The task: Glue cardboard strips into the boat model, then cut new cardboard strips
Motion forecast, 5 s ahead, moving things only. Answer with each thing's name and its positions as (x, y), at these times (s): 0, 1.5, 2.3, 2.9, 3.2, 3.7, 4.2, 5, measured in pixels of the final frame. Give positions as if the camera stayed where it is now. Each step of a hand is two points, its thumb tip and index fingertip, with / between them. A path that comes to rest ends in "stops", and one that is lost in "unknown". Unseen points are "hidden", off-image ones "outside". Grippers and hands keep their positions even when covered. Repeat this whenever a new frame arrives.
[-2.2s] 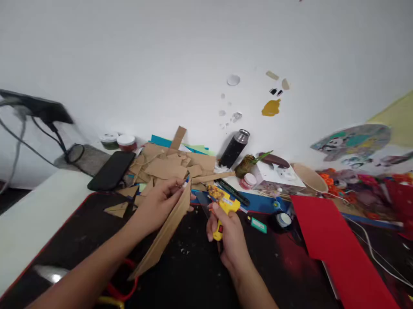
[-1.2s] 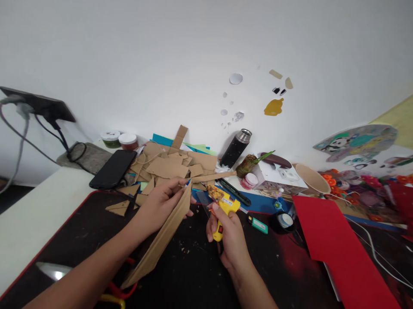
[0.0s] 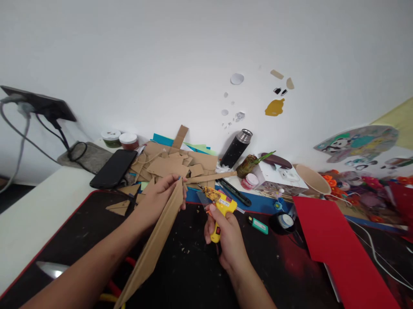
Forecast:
cardboard boat model: (157, 239) (185, 245) (188, 243) (188, 241) (189, 237) (162, 205) (153, 210) (152, 214)
yellow hot glue gun: (221, 205) (210, 215) (213, 213) (215, 211) (217, 210) (233, 200) (219, 209) (218, 214)
left hand: (190, 180)/(186, 183) (194, 188)/(191, 193) (196, 196)/(193, 204) (200, 199)/(197, 203) (200, 204)/(198, 210) (177, 193)/(176, 201) (173, 195)/(172, 206) (174, 197)/(173, 208)
right hand: (211, 202)/(209, 225) (198, 223)/(187, 215) (198, 222)/(190, 212) (199, 218)/(193, 208) (203, 213)/(194, 208) (231, 198)/(215, 204) (219, 209)/(204, 221) (216, 216)/(201, 231)

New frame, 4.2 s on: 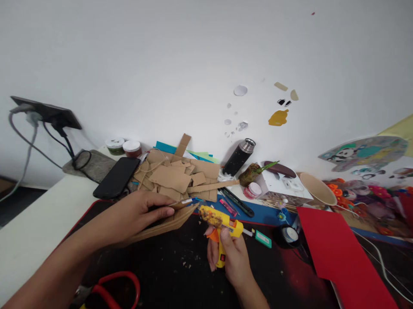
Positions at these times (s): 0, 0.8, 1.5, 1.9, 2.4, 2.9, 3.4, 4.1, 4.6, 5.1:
cardboard boat model: (155, 227) (154, 232) (153, 235) (153, 237) (152, 238) (150, 239) stops
yellow hot glue gun: (221, 225) (220, 229) (222, 232) (221, 234) (219, 236) stops
right hand: (222, 226)/(206, 237) (219, 232)/(203, 246) (219, 235)/(204, 250) (216, 238)/(202, 256) (210, 241)/(197, 253) (209, 243)/(204, 263) (209, 243)/(205, 269) (207, 243)/(207, 276) (208, 243)/(204, 272) (210, 242)/(207, 274)

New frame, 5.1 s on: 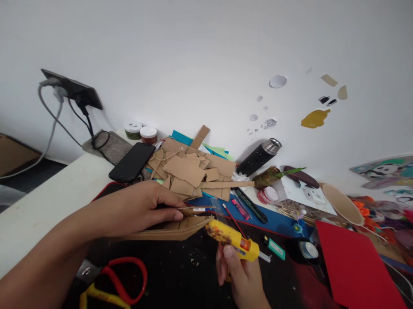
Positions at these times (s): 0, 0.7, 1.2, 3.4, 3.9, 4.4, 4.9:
cardboard boat model: (163, 231) (164, 230) (163, 231) hidden (163, 226) (162, 213) (174, 229)
yellow hot glue gun: (234, 241) (235, 241) (236, 241) (235, 235) (233, 236) (221, 234) (195, 235)
right hand: (225, 245)/(218, 278) (225, 245)/(219, 281) (226, 244)/(220, 283) (225, 238)/(219, 270) (225, 240)/(220, 273) (211, 237)/(211, 240) (195, 244)/(199, 226)

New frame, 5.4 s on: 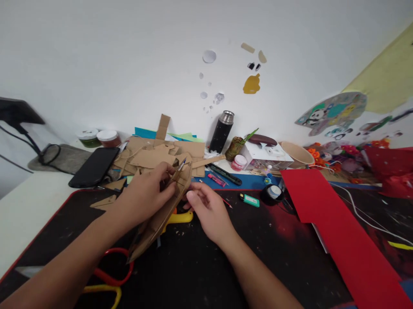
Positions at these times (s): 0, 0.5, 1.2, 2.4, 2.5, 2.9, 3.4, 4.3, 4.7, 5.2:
cardboard boat model: (161, 215) (169, 223) (168, 225) (159, 224) (160, 224) (162, 224) (166, 222) (170, 222) (182, 220) (189, 218)
left hand: (177, 181)/(174, 177) (190, 186)/(185, 188) (187, 183)/(184, 187) (185, 186)/(186, 191) (185, 186)/(187, 191) (185, 187)/(188, 193) (187, 187)/(190, 192) (183, 184)/(183, 186) (188, 183)/(184, 185) (191, 184)/(188, 184)
right hand: (185, 192)/(183, 188) (195, 183)/(193, 194) (194, 184)/(196, 195) (189, 189)/(193, 200) (189, 189)/(192, 200) (190, 189)/(190, 198) (189, 190)/(189, 199) (185, 194)/(190, 198) (190, 194)/(192, 196) (192, 193)/(192, 188)

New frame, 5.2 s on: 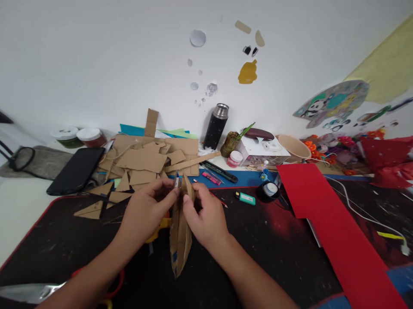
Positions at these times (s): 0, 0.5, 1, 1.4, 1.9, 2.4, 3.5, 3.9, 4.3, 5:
cardboard boat model: (181, 225) (182, 230) (183, 233) (184, 232) (184, 233) (184, 234) (183, 237) (183, 237) (182, 238) (181, 241)
left hand: (182, 189)/(179, 188) (183, 193)/(184, 192) (184, 195)/(186, 194) (184, 196)/(186, 196) (184, 197)/(187, 196) stops
right hand: (184, 198)/(184, 191) (189, 198)/(187, 194) (190, 199)/(189, 199) stops

